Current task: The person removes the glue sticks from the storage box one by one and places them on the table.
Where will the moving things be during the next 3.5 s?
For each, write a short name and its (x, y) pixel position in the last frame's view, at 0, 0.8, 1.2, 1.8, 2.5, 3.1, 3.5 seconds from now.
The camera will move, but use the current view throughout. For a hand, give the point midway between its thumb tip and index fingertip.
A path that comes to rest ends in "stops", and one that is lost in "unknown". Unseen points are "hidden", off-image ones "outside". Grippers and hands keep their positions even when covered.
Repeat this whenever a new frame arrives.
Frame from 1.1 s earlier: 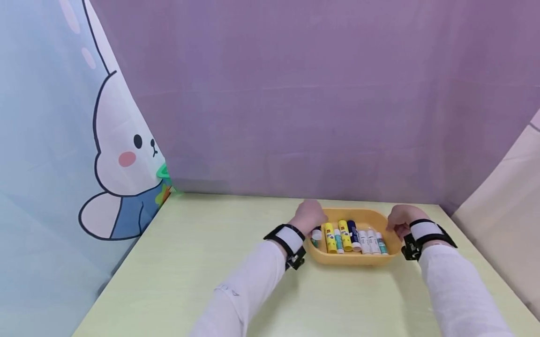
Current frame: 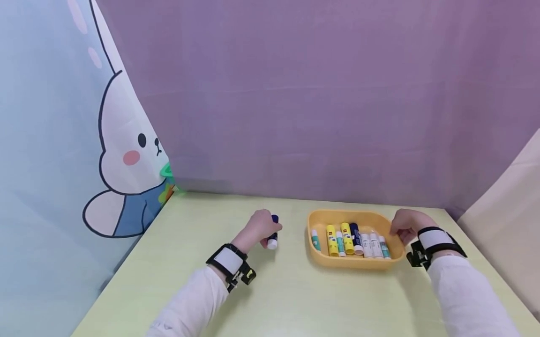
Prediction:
navy blue glue stick: (273, 232) (275, 241) stops
left hand: (274, 228) (275, 237) (275, 239) (275, 239) (276, 238) (276, 234) (292, 210)

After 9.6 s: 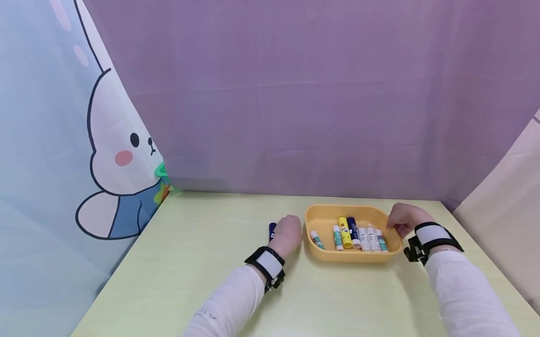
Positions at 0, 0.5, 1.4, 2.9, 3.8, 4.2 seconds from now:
left hand: (294, 234) (293, 232) (291, 232) (301, 198) (339, 183) (348, 195)

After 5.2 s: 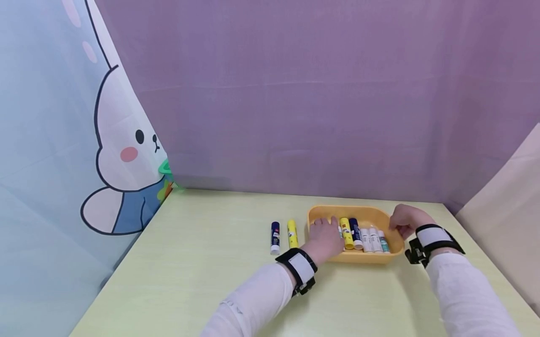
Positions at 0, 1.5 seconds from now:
left hand: (337, 229) (327, 236)

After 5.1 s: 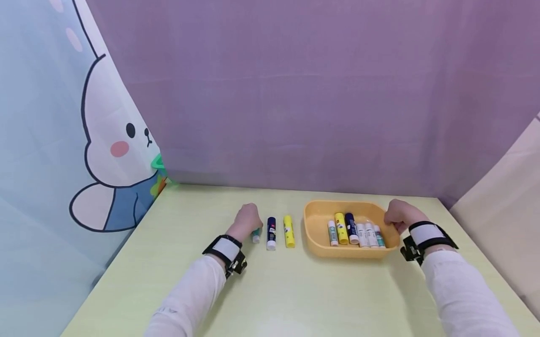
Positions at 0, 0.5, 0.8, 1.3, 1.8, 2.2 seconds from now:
left hand: (256, 225) (258, 224) (260, 224) (260, 223) (269, 201) (295, 175)

